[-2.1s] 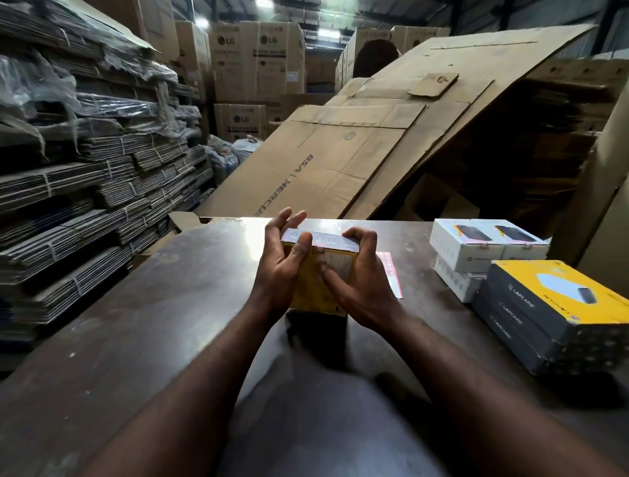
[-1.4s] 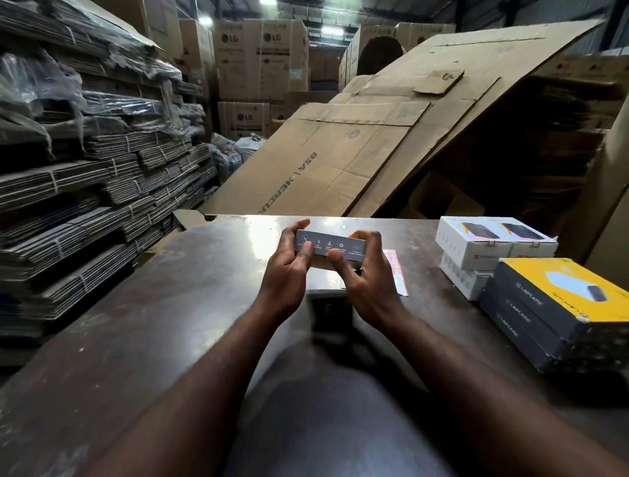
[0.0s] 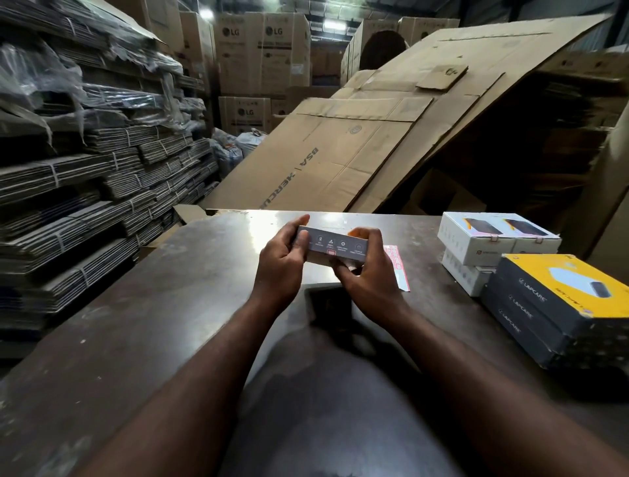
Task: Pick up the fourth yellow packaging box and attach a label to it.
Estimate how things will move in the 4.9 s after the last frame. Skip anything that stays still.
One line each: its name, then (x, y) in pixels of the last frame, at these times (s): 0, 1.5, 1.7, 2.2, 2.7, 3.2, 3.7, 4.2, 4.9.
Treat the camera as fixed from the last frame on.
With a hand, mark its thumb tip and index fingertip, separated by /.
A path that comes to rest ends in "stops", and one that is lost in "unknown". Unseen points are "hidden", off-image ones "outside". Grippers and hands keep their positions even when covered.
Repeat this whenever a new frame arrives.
yellow and dark gray packaging box: (331, 248) (315, 256) (316, 258) (317, 260) stops
left hand: (306, 229)/(307, 215) (295, 254)/(299, 255) (303, 253)/(307, 256) (311, 256)/(313, 259) (313, 256)/(313, 258) (314, 256)/(315, 259) (312, 254)/(313, 259) (312, 256)/(313, 258) (309, 259)/(307, 259)
right hand: (329, 261)/(350, 236) (315, 280)/(324, 250) (324, 277)/(326, 251) (321, 270)/(325, 259) (328, 264)/(326, 262) (328, 261)/(327, 258) (327, 264)/(329, 260) (328, 261)/(328, 260) (324, 267)/(327, 268)

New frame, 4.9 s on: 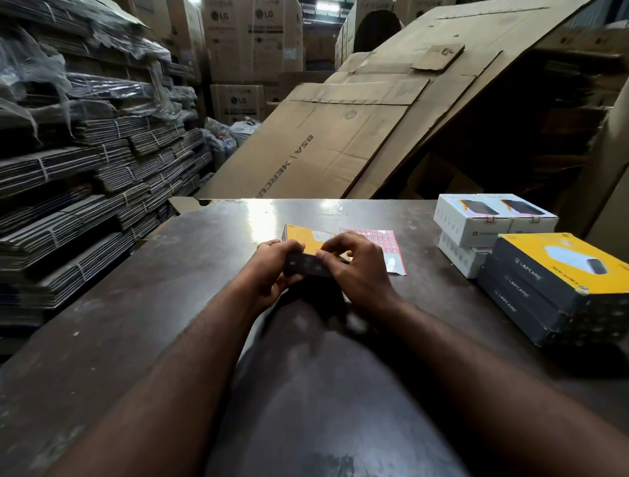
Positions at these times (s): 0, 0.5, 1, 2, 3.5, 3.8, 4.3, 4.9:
left hand: (303, 245)/(301, 245) (304, 242)/(301, 244) (308, 245)/(289, 240) (300, 251)/(297, 250) (298, 249)/(297, 250) (295, 244)/(297, 248) (298, 242)/(301, 245) (298, 241)/(302, 244)
right hand: (319, 252)/(321, 253) (320, 249)/(322, 250) (323, 250)/(326, 253) (320, 245)/(320, 243) (317, 248)/(317, 249) (319, 246)/(314, 251) (321, 241)/(318, 248) (324, 237)/(317, 248)

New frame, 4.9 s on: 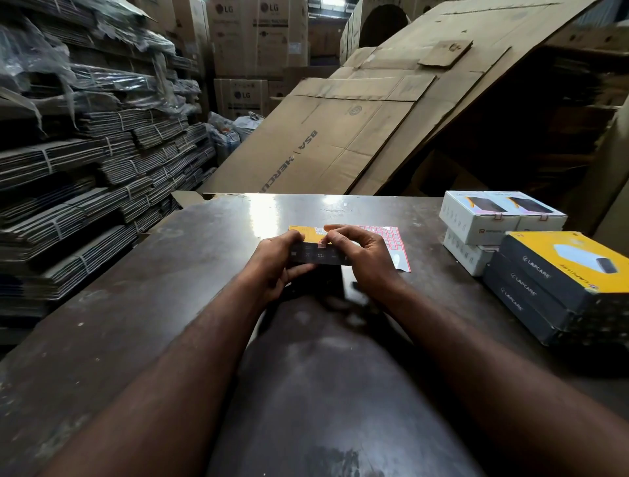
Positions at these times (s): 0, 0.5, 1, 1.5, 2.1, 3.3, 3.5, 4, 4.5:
yellow and dark gray packaging box: (317, 246) (317, 245) (318, 246) (319, 245) (320, 246) (320, 232) stops
left hand: (302, 236)/(306, 239) (304, 235)/(306, 239) (304, 234)/(305, 238) (306, 235)/(307, 240) (308, 241)/(310, 244) (311, 241)/(295, 230) (316, 246)/(296, 230) (313, 245)/(297, 232) (319, 248)/(301, 234)
right hand: (329, 232)/(322, 243) (330, 231)/(323, 242) (330, 231)/(323, 241) (321, 248)/(325, 243) (320, 248)/(325, 244) (319, 250)/(338, 233) (334, 258)/(347, 236) (332, 237)/(341, 233) (334, 234)/(345, 239)

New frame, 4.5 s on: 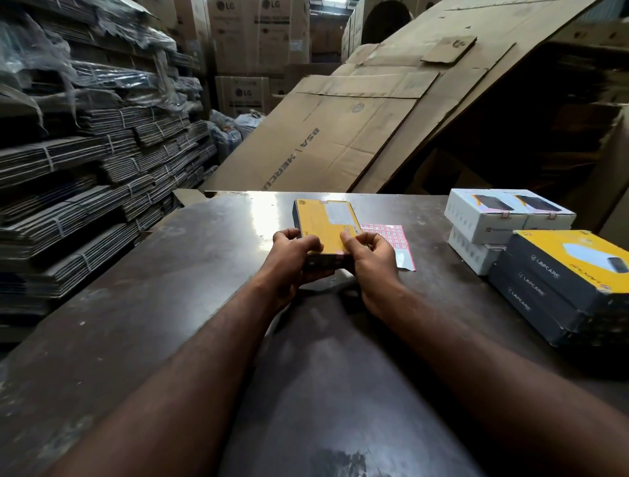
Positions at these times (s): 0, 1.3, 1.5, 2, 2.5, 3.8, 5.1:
yellow and dark gray packaging box: (327, 231) (323, 226) (327, 225) (315, 217) (324, 224) (330, 239) (456, 219)
left hand: (323, 247)/(305, 233) (331, 237)/(303, 217) (326, 255)/(307, 213) (315, 230)/(291, 212) (324, 230)/(306, 216) (308, 228)/(298, 224) (427, 196)/(418, 209)
right hand: (339, 232)/(350, 238) (337, 234)/(337, 227) (330, 235)/(345, 225) (321, 245)/(332, 225) (336, 232)/(345, 234) (359, 214)/(358, 210) (474, 202)/(483, 205)

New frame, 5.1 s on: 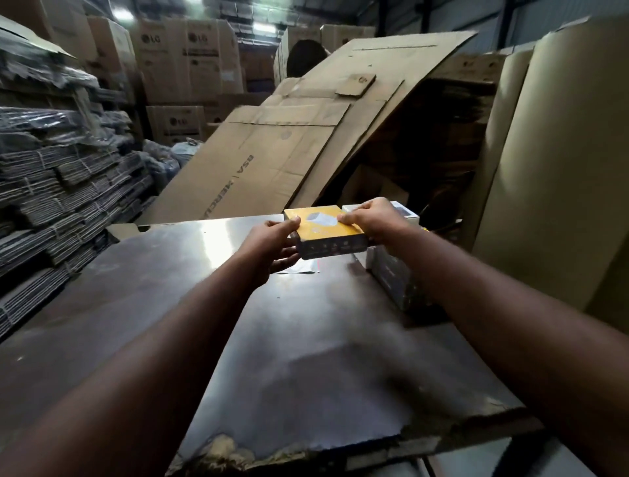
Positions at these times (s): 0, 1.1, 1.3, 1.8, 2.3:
yellow and dark gray packaging box: (324, 230) (414, 237) stops
left hand: (299, 217)/(296, 226) (396, 224)/(388, 234) (399, 225)/(390, 233) (396, 226)/(384, 234) (380, 225)/(370, 232)
right hand: (334, 217)/(345, 218) (433, 221)/(438, 223) (437, 221)/(442, 223) (439, 223)/(448, 224) (428, 210)/(436, 203)

